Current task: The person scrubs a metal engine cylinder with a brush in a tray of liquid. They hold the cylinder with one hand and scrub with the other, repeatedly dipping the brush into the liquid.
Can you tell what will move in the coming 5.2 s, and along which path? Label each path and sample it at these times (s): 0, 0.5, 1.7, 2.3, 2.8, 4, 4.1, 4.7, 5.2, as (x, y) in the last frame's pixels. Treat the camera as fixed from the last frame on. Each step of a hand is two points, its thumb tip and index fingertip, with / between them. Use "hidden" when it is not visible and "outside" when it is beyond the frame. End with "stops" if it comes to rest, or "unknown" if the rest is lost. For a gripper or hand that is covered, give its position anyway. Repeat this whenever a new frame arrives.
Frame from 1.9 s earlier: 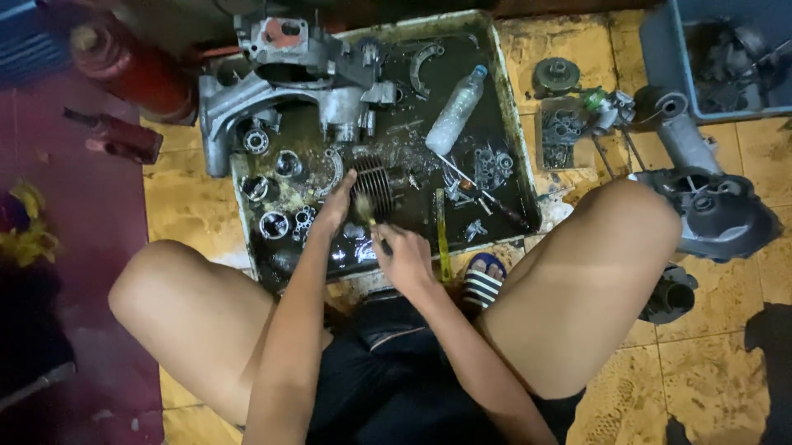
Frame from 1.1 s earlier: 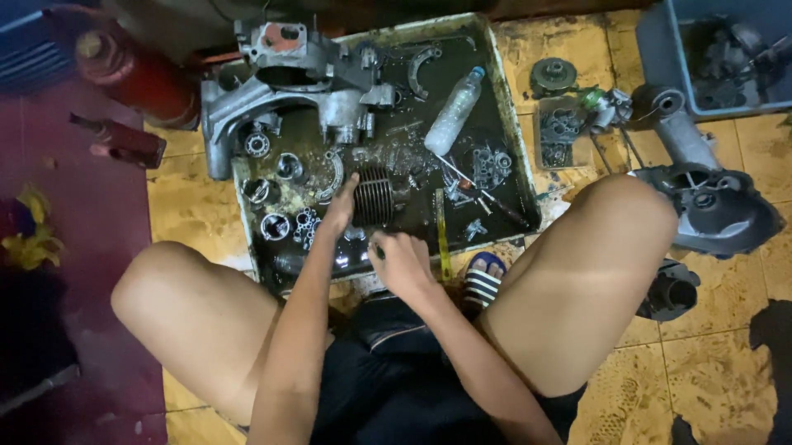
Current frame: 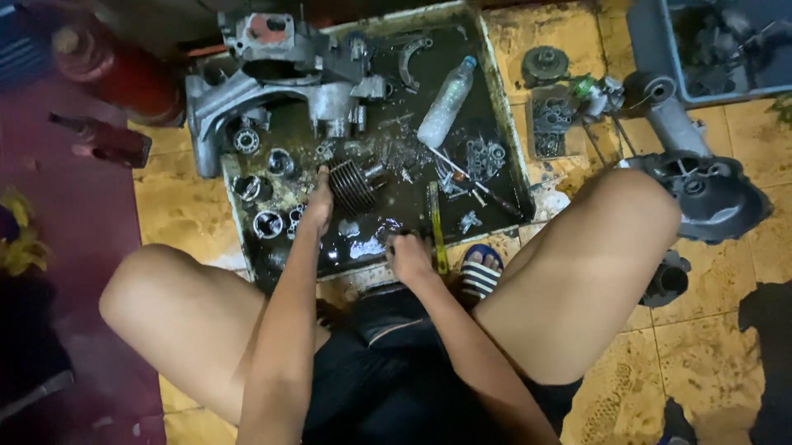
finned metal engine cylinder: (353, 187) (355, 186) (358, 184) (357, 189) (359, 198) (369, 213) (367, 219) (369, 219) (358, 221)
small dark-handled paintbrush: (390, 244) (369, 218) (356, 229) (381, 238) (415, 178) (423, 193) (400, 198) (403, 206) (388, 211)
left hand: (332, 157)/(336, 184) (332, 162)/(334, 183) (338, 161)/(337, 189) (345, 157)/(343, 187) (348, 169)/(346, 188) (367, 187)/(359, 198) (372, 181)/(360, 195) (376, 192)/(364, 199) (360, 187)/(345, 201)
right hand: (390, 256)/(390, 254) (375, 235)/(374, 233) (361, 246)/(360, 244) (377, 250)/(378, 244) (422, 192)/(417, 183) (421, 199)/(421, 197) (411, 202)/(408, 199) (418, 207)/(417, 203) (401, 215)/(400, 207)

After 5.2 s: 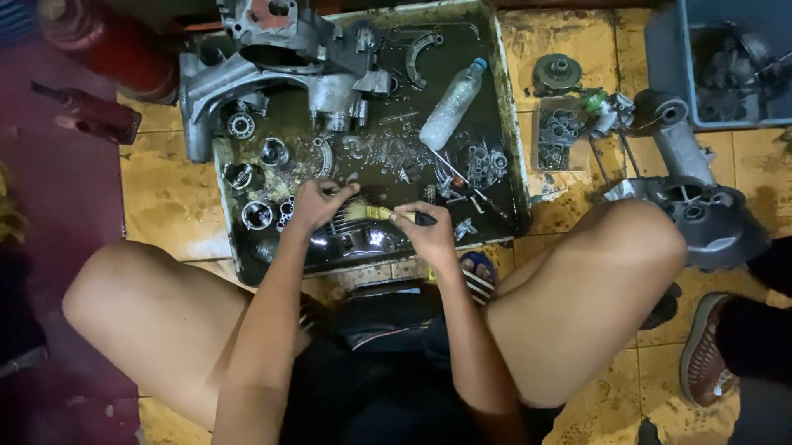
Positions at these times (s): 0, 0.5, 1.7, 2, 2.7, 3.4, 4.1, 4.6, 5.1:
finned metal engine cylinder: (350, 220) (338, 221) (344, 213) (344, 211) (329, 211) stops
small dark-handled paintbrush: (381, 214) (380, 213) (379, 209) (379, 208) (368, 206) (375, 209) (359, 215) (373, 217) (370, 206)
left hand: (355, 185)/(339, 197) (331, 179)/(316, 213) (318, 184)/(329, 187) (327, 192)/(322, 198) (329, 223)/(313, 220) (340, 231)/(316, 228) (334, 230)/(315, 227) (339, 226)/(325, 196) (337, 226)/(320, 198)
right hand: (394, 220)/(394, 212) (388, 218)/(388, 211) (385, 214)/(383, 210) (391, 216)/(385, 212) (381, 214)/(376, 210) (380, 216)/(371, 215) (379, 217)/(372, 214) (379, 223)/(370, 221) (385, 209)/(381, 208)

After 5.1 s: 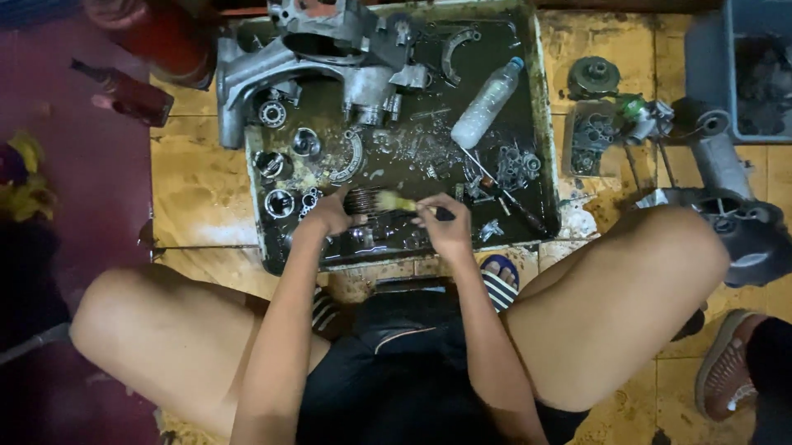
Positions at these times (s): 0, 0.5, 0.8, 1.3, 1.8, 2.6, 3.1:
small dark-handled paintbrush: (406, 204) (389, 206) (396, 203) (422, 210) (444, 231) (429, 219) (422, 217)
right hand: (421, 207)/(417, 206) (404, 211)/(400, 208) (411, 209)/(409, 204) (431, 211)/(430, 211) (440, 230)/(442, 230) (432, 224)/(429, 218) (436, 215)/(434, 211)

